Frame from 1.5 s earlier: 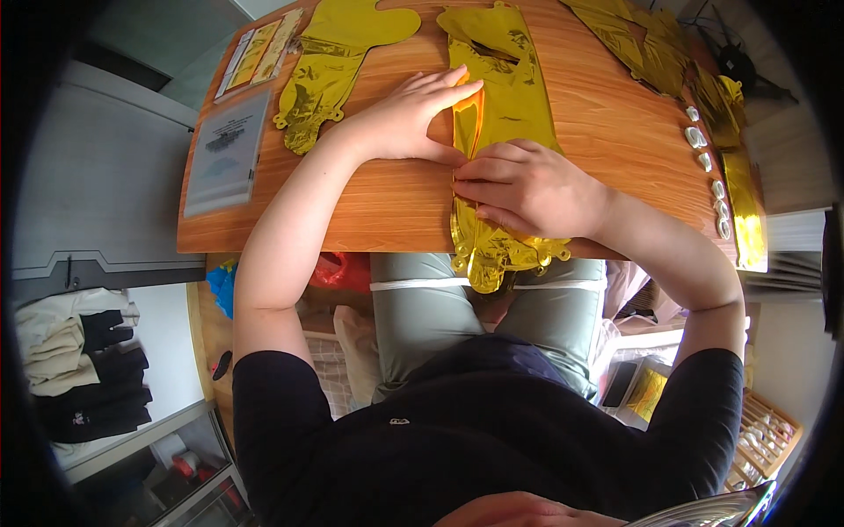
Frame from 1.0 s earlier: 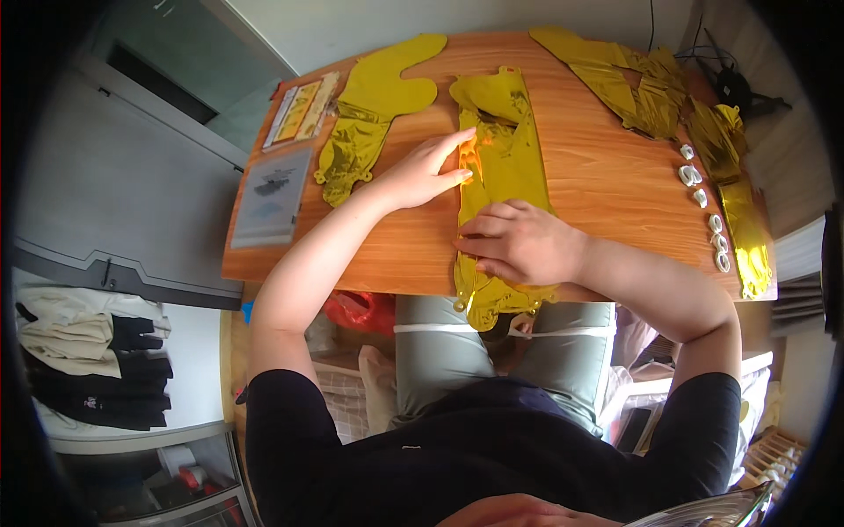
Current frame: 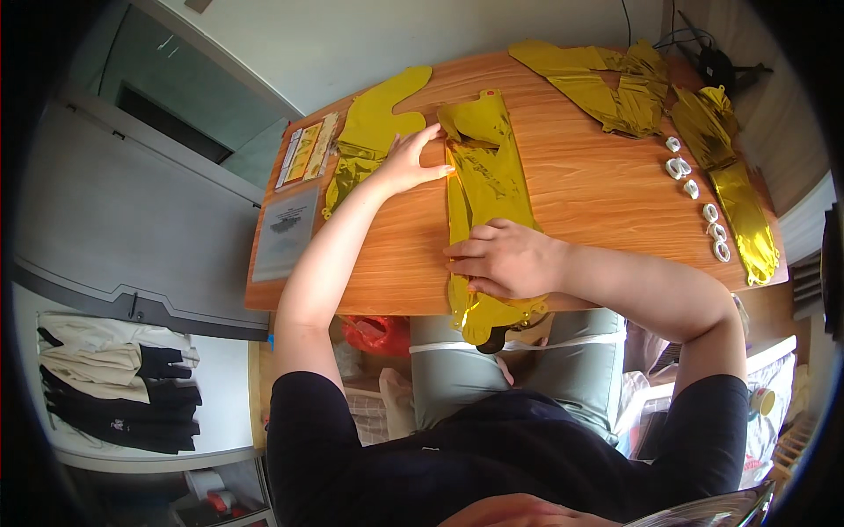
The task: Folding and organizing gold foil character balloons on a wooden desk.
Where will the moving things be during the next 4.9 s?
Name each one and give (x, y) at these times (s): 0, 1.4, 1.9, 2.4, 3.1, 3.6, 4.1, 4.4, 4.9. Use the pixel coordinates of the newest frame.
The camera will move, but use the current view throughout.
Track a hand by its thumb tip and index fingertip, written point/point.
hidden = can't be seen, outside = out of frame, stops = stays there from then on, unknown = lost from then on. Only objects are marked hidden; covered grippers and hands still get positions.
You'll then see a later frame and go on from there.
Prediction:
left hand: (450, 170)/(441, 128) (491, 247)/(502, 178) unknown
right hand: (476, 288)/(455, 268) (518, 203)/(519, 198) (534, 231)/(533, 187) (571, 250)/(547, 245) (516, 263)/(486, 233) (547, 239)/(496, 215) (508, 250)/(485, 236) (513, 268)/(504, 248) (519, 273)/(507, 251)

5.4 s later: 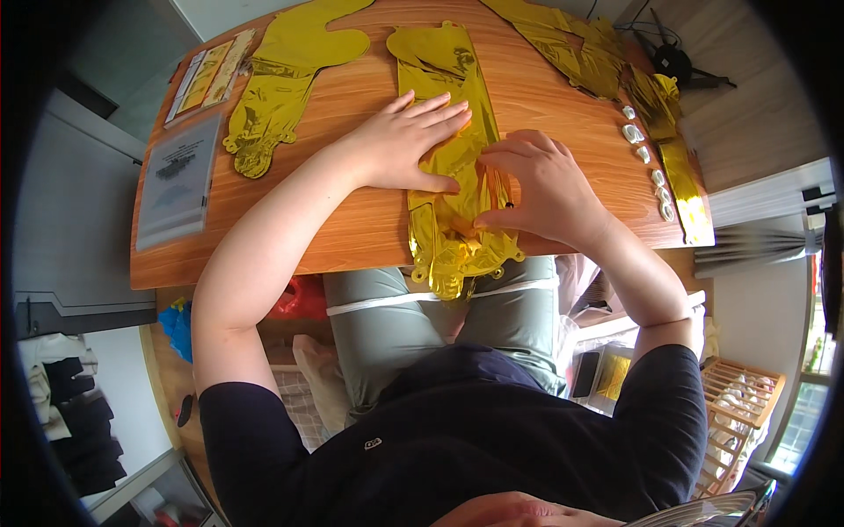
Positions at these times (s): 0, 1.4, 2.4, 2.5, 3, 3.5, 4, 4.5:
gold foil character balloon: (459, 150) (460, 157) (469, 185) (467, 185) (469, 197) (473, 204) stops
left hand: (451, 193)/(464, 113) (450, 194)/(466, 116) (462, 186)/(462, 103) (444, 234)/(469, 139) (422, 260)/(469, 232) (426, 255)/(464, 241) (417, 254)/(465, 241) (416, 256)/(462, 241)
right hand: (490, 218)/(489, 162) (529, 213)/(509, 190) (512, 245)/(487, 221) (514, 247)/(489, 224) (523, 261)/(496, 239) (530, 252)/(514, 231) (527, 257)/(510, 238) (519, 264)/(501, 250)

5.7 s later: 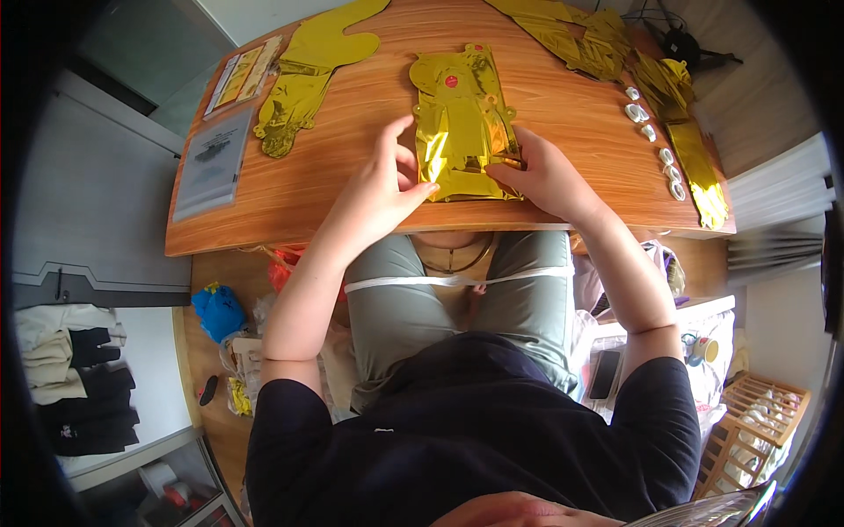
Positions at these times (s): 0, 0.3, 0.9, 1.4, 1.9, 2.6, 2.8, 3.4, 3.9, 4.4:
gold foil character balloon: (464, 134) (462, 133) (467, 134) (465, 135) (475, 150) (476, 164) (477, 163) (475, 172) (474, 197) (474, 195)
left hand: (435, 191)/(412, 125) (465, 244)/(455, 196) (478, 247)/(465, 202) (474, 240)/(469, 203) (430, 234)/(436, 222) (436, 259)/(444, 246) (439, 253)/(454, 210) (420, 228)/(449, 166) (420, 225)/(448, 190) (420, 220)/(447, 187)
right hand: (492, 168)/(494, 150) (494, 168)/(492, 143) (520, 189)/(526, 137) (533, 215)/(519, 198) (541, 240)/(530, 224) (539, 252)/(535, 244) (537, 251)/(536, 229) (528, 218)/(513, 166) (529, 225)/(513, 199) (526, 224)/(512, 202)

